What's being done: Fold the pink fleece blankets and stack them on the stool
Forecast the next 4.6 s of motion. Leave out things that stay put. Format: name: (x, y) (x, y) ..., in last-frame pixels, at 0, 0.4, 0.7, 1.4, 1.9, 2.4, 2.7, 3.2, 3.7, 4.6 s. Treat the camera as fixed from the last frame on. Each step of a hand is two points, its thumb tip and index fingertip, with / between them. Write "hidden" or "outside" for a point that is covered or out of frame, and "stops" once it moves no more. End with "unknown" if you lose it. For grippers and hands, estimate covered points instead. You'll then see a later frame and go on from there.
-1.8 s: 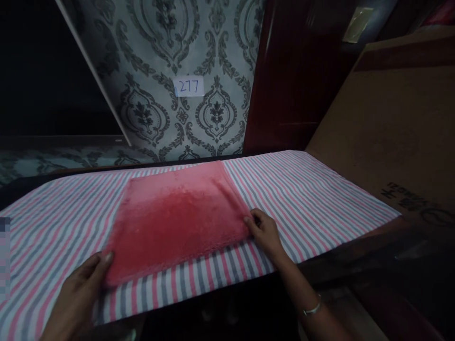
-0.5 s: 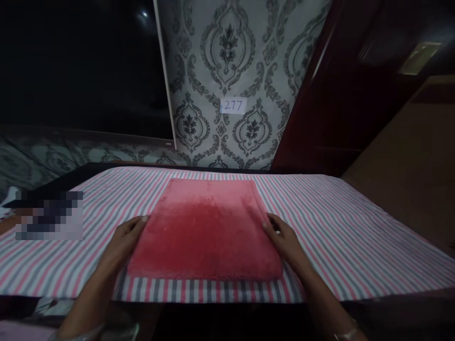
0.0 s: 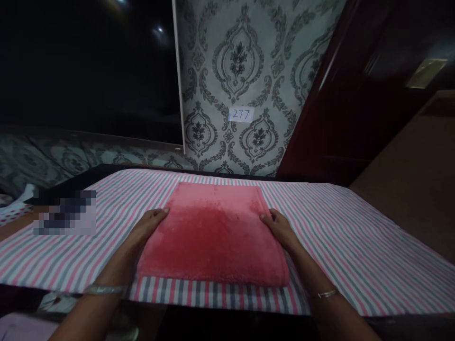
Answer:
pink fleece blanket: (216, 226) (217, 226) (219, 226) (217, 228) (225, 157) (221, 218) (218, 215) (220, 215) (223, 218) (225, 221)
right hand: (261, 215)/(261, 217) (252, 189)/(256, 193) (259, 197)/(260, 198) (249, 191)/(251, 193) (285, 176)/(297, 147) (285, 241)/(280, 239) (274, 237)/(276, 241) (281, 242)/(284, 248) (281, 245)/(284, 249) (274, 249)/(276, 250)

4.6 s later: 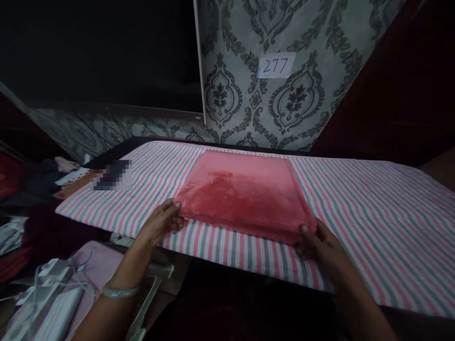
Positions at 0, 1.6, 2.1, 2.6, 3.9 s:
left hand: (186, 203)/(177, 207) (206, 154)/(203, 157) (202, 152)/(199, 158) (207, 151)/(202, 155) (238, 168)/(233, 158)

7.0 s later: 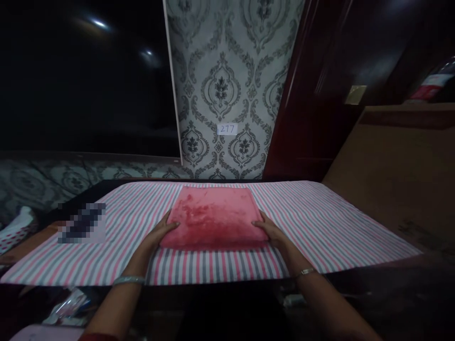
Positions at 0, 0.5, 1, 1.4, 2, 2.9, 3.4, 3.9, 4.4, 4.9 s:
pink fleece blanket: (215, 216) (235, 237) (240, 243) (241, 245) (240, 242) (225, 223) (225, 222) (224, 218) stops
left hand: (182, 220)/(176, 208) (211, 250)/(192, 231) (224, 269)/(198, 249) (227, 281)/(201, 258) (214, 257)/(193, 241) (187, 224)/(178, 215) (195, 199)/(193, 202) (193, 196)/(183, 191) (222, 210)/(217, 198) (222, 211)/(215, 198)

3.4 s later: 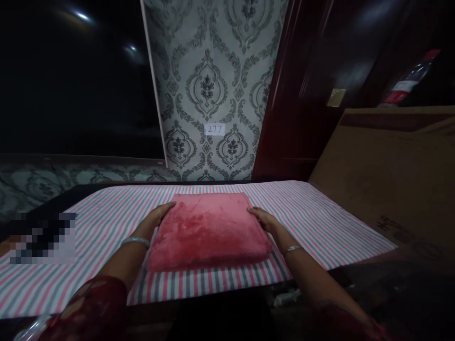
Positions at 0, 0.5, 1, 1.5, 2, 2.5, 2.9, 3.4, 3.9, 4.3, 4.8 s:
left hand: (180, 203)/(178, 207) (178, 200)/(168, 195) (209, 214)/(205, 201) (208, 216)/(202, 202) (209, 231)/(203, 215) (192, 235)/(190, 221) (203, 239)/(201, 224) (215, 259)/(216, 236) (211, 261)/(215, 238) (215, 246)/(217, 236) (219, 257)/(219, 241)
right hand: (246, 209)/(247, 209) (245, 204)/(247, 197) (219, 213)/(222, 201) (218, 214)/(221, 203) (215, 231)/(217, 216) (240, 234)/(238, 222) (234, 238)/(232, 224) (227, 251)/(224, 235) (213, 226)/(209, 215) (210, 221)/(200, 216) (207, 200)/(206, 195)

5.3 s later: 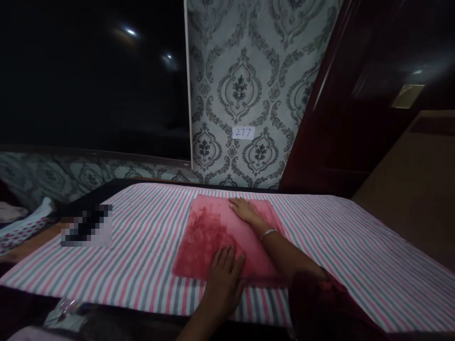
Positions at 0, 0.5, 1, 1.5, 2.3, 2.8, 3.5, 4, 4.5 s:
left hand: (242, 276)/(244, 257) (219, 278)/(227, 260) (216, 278)/(225, 259) (248, 279)/(254, 258) (272, 293)/(276, 267) (261, 284)/(265, 258) (244, 281)/(247, 254) (215, 275)/(215, 253) (213, 276)/(214, 250)
right hand: (229, 205)/(228, 199) (206, 223)/(200, 210) (209, 207)/(208, 200) (242, 227)/(235, 217) (243, 206)/(240, 199) (238, 213)/(234, 203) (230, 215)/(229, 204) (194, 224)/(190, 213) (197, 204)/(198, 200)

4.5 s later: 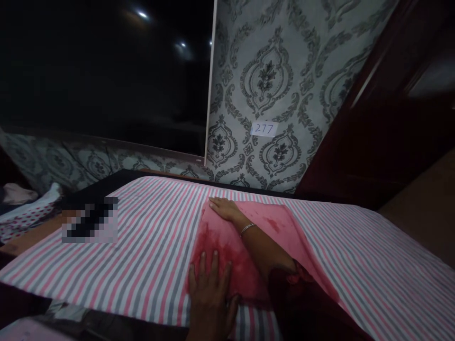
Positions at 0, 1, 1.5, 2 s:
pink fleece blanket: (250, 248) (247, 244) (248, 242) (273, 268)
left hand: (227, 289)/(231, 261) (199, 234)/(196, 230) (215, 229)/(210, 224) (245, 271)/(214, 237)
right hand: (209, 203)/(209, 199) (307, 252)/(306, 240) (307, 253)/(302, 242) (362, 267)/(359, 272)

